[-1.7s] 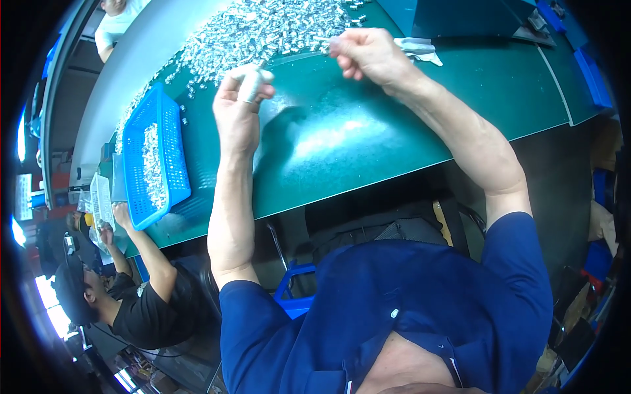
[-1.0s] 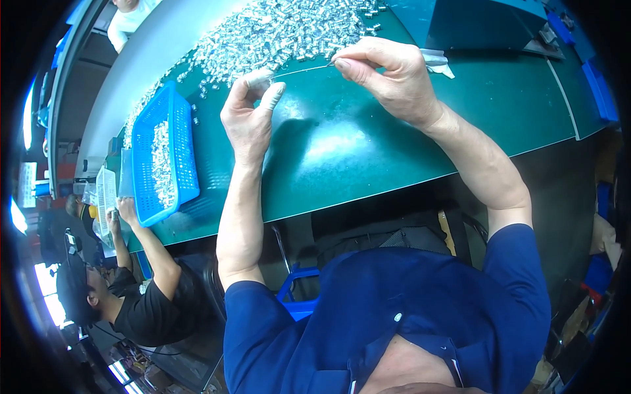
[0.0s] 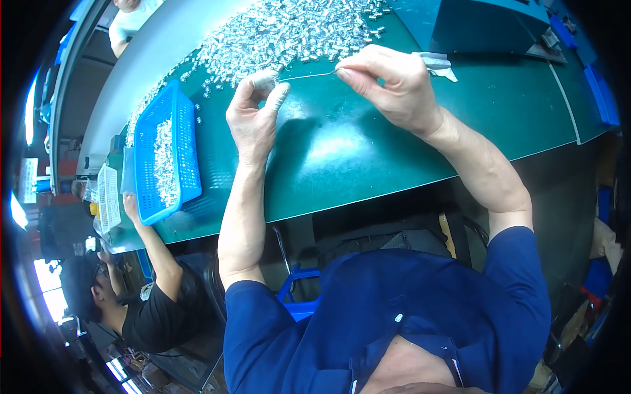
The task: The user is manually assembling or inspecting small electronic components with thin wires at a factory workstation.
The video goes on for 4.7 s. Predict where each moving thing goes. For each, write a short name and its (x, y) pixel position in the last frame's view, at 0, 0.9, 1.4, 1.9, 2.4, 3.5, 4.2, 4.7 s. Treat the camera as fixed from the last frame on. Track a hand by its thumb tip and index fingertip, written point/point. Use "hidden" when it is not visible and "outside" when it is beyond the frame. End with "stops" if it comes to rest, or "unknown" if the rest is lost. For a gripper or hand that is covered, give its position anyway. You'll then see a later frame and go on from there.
thin metal wire tool: (309, 76) (318, 84) (323, 82) (335, 72) (339, 67) (358, 66) (347, 74) (350, 75)
small silver metal component: (276, 81) (298, 87) (300, 87) hidden hidden hidden hidden hidden
left hand: (286, 87)/(273, 74) (299, 93)/(293, 82) (300, 92)/(294, 83) (311, 85)/(308, 82) (311, 84)/(306, 80) (318, 86)/(310, 83) (313, 89)/(304, 85) (313, 89)/(304, 84)
right hand: (346, 76)/(342, 70) (336, 76)/(334, 87) (340, 72)/(342, 82) (352, 69)/(352, 65) (355, 60)/(356, 67) (371, 56)/(369, 64) (362, 66)/(361, 73) (363, 66)/(365, 75)

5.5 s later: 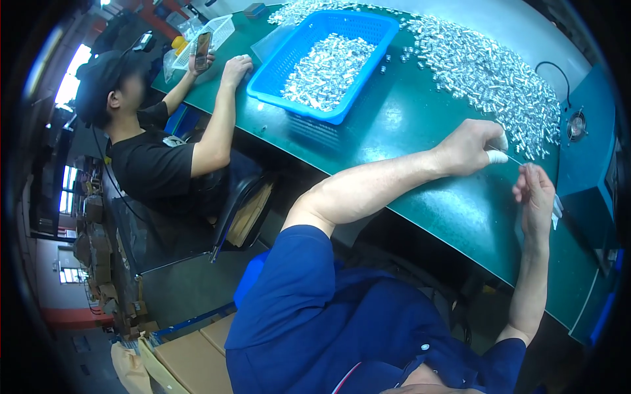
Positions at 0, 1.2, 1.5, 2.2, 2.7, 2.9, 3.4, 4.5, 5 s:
thin metal wire tool: (516, 162) (537, 146) (520, 149) (509, 157) (516, 152) (517, 151) (518, 153) (508, 156) (514, 161)
small silver metal component: hidden hidden hidden hidden (469, 114) (474, 122) (482, 130) hidden (487, 143)
left hand: (504, 160)/(501, 148) (445, 127)/(450, 118) (399, 75)/(401, 66) (447, 93)/(444, 84) (468, 109)/(474, 108) (472, 114)/(477, 115) (479, 124)/(485, 123) unknown
right hand: (528, 167)/(520, 167) (548, 154)/(535, 165) (537, 156)/(527, 162) (527, 160)/(519, 160) (529, 165)/(523, 160) (531, 167)/(526, 159) (530, 169)/(526, 161) (525, 160)/(511, 162) (528, 162)/(517, 167)

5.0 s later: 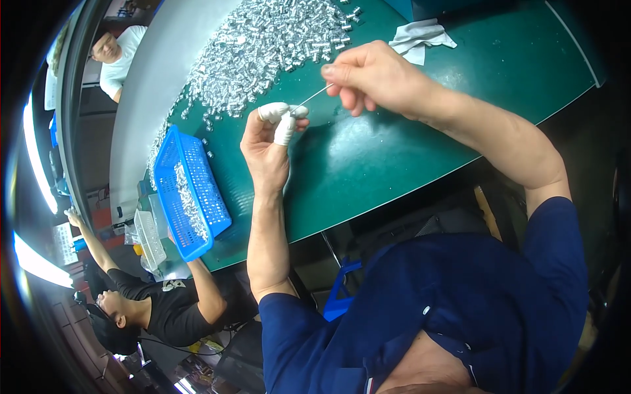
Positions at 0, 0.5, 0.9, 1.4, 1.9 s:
small silver metal component: (292, 110) (286, 109) (276, 109) stops
left hand: (290, 118)/(284, 106) (284, 114)/(279, 104) (275, 114)/(272, 104) stops
right hand: (323, 74)/(331, 86) (326, 78)/(331, 86) (329, 90)/(323, 77) (324, 77)/(325, 74) (327, 92)/(328, 78)

